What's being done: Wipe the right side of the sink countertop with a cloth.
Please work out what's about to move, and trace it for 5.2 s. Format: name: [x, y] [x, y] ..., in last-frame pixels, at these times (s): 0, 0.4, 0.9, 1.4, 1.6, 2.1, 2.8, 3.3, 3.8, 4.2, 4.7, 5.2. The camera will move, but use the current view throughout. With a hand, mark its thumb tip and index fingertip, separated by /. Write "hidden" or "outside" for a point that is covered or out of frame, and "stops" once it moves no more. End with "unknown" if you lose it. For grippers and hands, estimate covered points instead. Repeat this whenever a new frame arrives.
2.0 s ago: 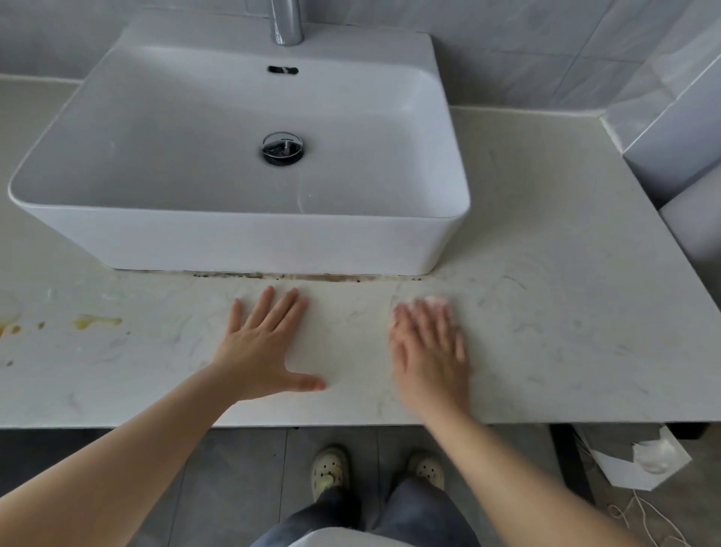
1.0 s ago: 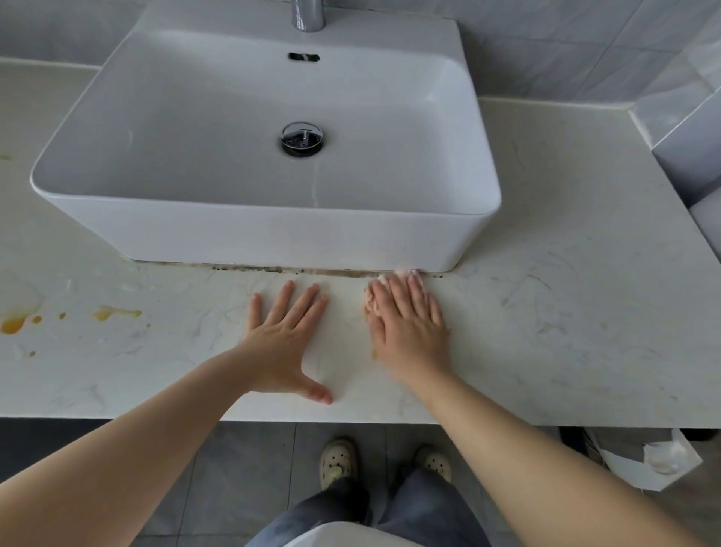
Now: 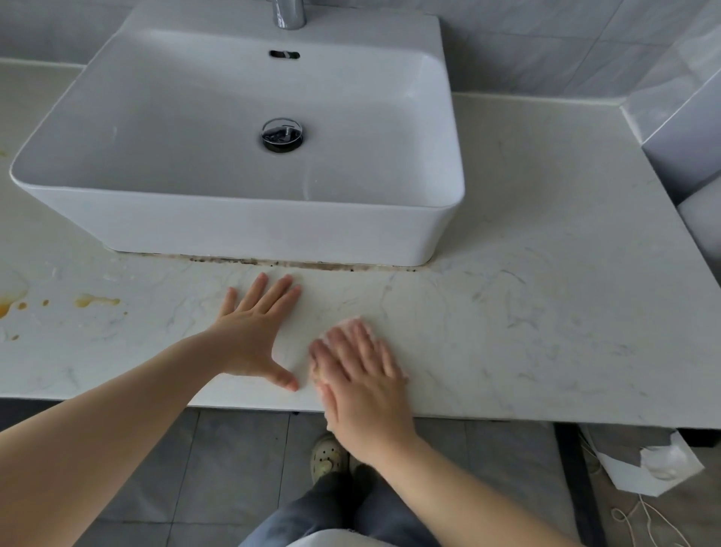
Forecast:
small pale pink cloth: [351, 345] [421, 317] [320, 323] [275, 327] [377, 298] [363, 293] [241, 294] [241, 309] [239, 322] [259, 324] [275, 317] [208, 325]
left hand: [301, 387]/[294, 277] [302, 386]/[296, 276] [247, 365]/[241, 270] [195, 375]/[209, 268] [197, 372]/[206, 268] [207, 367]/[203, 265] [184, 375]/[202, 265] [189, 371]/[199, 267] [190, 372]/[198, 266] [199, 371]/[198, 264] [196, 373]/[199, 265] [144, 356]/[153, 262]
right hand: [331, 377]/[329, 340] [373, 349]/[379, 314] [287, 349]/[299, 323] [266, 347]/[278, 316] [338, 300]/[364, 275] [331, 290]/[361, 267] [226, 312]/[244, 288] [211, 340]/[224, 305] [230, 345]/[245, 312] [229, 354]/[246, 320] [238, 344]/[254, 311] [176, 349]/[202, 321]

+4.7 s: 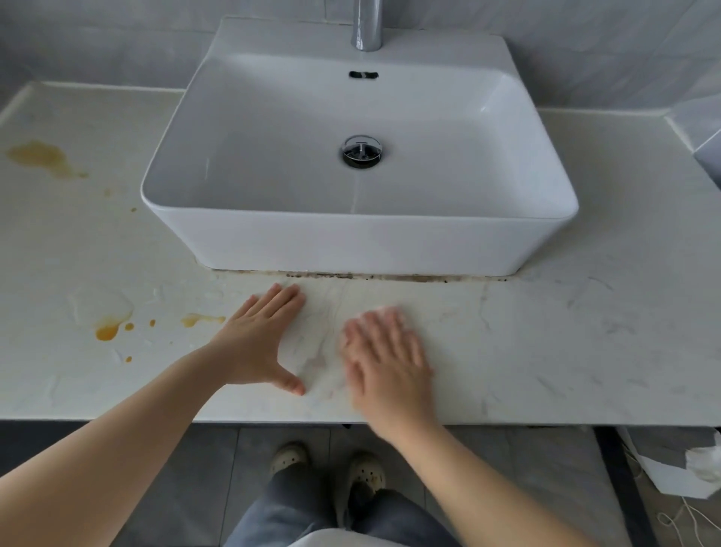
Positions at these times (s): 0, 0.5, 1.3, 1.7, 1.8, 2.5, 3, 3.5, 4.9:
small pale pink cloth: [380, 329] [316, 340] [303, 299] [314, 291] [285, 288] [267, 286] [304, 292] [324, 291] [217, 309]
left hand: [313, 388]/[300, 280] [258, 373]/[254, 279] [223, 364]/[229, 268] [219, 364]/[221, 265] [219, 364]/[221, 265] [219, 365]/[223, 267] [206, 369]/[220, 268] [205, 369]/[221, 267] [53, 362]/[82, 268]
right hand: [349, 358]/[354, 324] [292, 365]/[304, 336] [253, 319]/[283, 293] [274, 304]/[298, 281] [255, 303]/[269, 283] [265, 291]/[271, 280] [276, 312]/[294, 283] [296, 312]/[321, 283] [173, 330]/[196, 300]

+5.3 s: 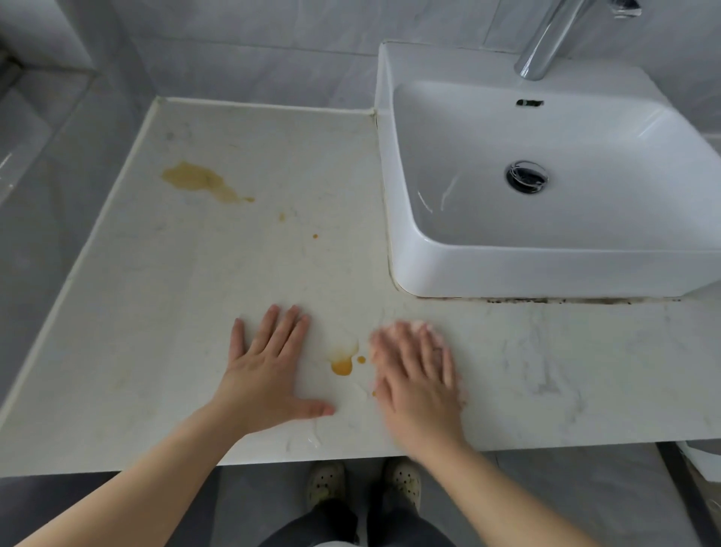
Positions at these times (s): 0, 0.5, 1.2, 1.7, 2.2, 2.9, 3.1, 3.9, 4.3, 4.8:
small pale pink cloth: [417, 347] [407, 359] [369, 333] [359, 349] [408, 372] [431, 351] [337, 383] [319, 375] [277, 349] [200, 363]
left hand: [337, 407]/[303, 304] [335, 414]/[303, 306] [278, 368]/[272, 338] [271, 367]/[266, 337] [271, 368]/[265, 339] [271, 370]/[267, 328] [271, 369]/[264, 333] [113, 445]/[61, 390] [71, 472]/[42, 394] [76, 459]/[47, 390]
right hand: [386, 372]/[385, 331] [381, 378]/[376, 345] [303, 377]/[323, 328] [301, 394]/[308, 341] [370, 411]/[373, 358] [374, 379]/[399, 316] [278, 451]/[297, 383] [254, 403]/[296, 340] [221, 376]/[256, 315] [116, 429]/[151, 354]

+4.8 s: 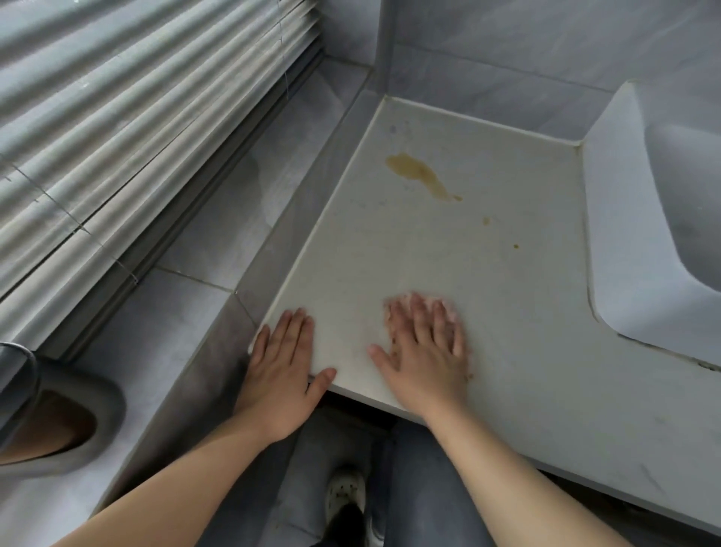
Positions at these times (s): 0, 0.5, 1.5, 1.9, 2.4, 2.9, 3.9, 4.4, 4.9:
small pale pink cloth: [426, 325] [347, 343] [332, 296] [426, 295] [434, 310] [429, 293] [508, 284] [424, 243] [378, 214]
left hand: [333, 366]/[306, 305] [310, 358]/[286, 339] [281, 368]/[281, 349] [318, 334]/[318, 328] [365, 290]/[358, 257] [373, 283]/[367, 246] [371, 285]/[362, 257] [338, 271]/[324, 263] [336, 271]/[327, 265]
right hand: [359, 354]/[376, 304] [301, 389]/[305, 335] [301, 302]/[290, 271] [392, 302]/[390, 271] [408, 332]/[403, 304] [413, 313]/[410, 286] [489, 309]/[487, 276] [411, 249]/[406, 228] [367, 218]/[364, 198]

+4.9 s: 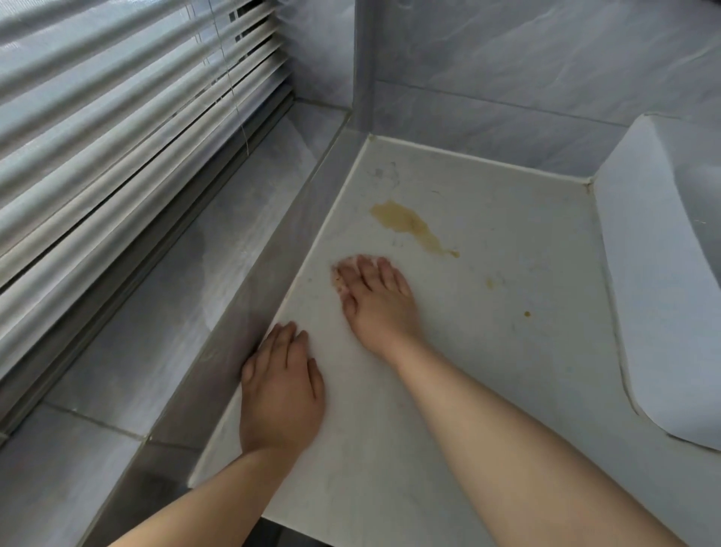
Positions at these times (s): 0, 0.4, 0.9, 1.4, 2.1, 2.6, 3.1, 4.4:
small pale pink cloth: [360, 279] [511, 338] [550, 317] [486, 287] [484, 325] [575, 316] [554, 310] [486, 251]
left hand: [307, 360]/[300, 344] [341, 373]/[330, 346] [358, 335]/[339, 292] [354, 332]/[332, 303] [347, 329]/[331, 303] [345, 332]/[333, 302] [346, 332]/[331, 304] [353, 310]/[331, 280]
right hand: [347, 286]/[344, 259] [489, 354]/[493, 328] [499, 319]/[508, 299] [460, 302]/[468, 279] [478, 343]/[473, 308] [547, 319]/[555, 293] [527, 318]/[538, 294] [471, 257]/[474, 232]

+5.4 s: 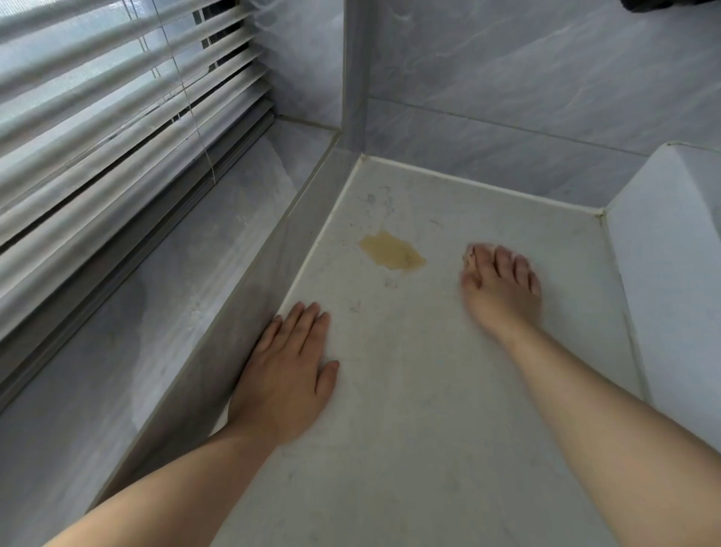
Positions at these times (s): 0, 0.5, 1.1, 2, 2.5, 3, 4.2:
small pale pink cloth: [491, 264] [486, 254] [409, 282] [377, 280] [340, 255] [364, 261] [454, 317]
left hand: [327, 358]/[312, 323] [327, 357]/[311, 321] [310, 352]/[304, 324] [318, 355]/[307, 335] [317, 357]/[308, 339] [318, 353]/[308, 340] [336, 352]/[319, 326]
right hand: [472, 267]/[480, 242] [459, 261]/[465, 236] [376, 321]/[373, 287] [367, 295]/[353, 265] [337, 255]/[336, 226] [348, 272]/[346, 238] [422, 335]/[424, 297]

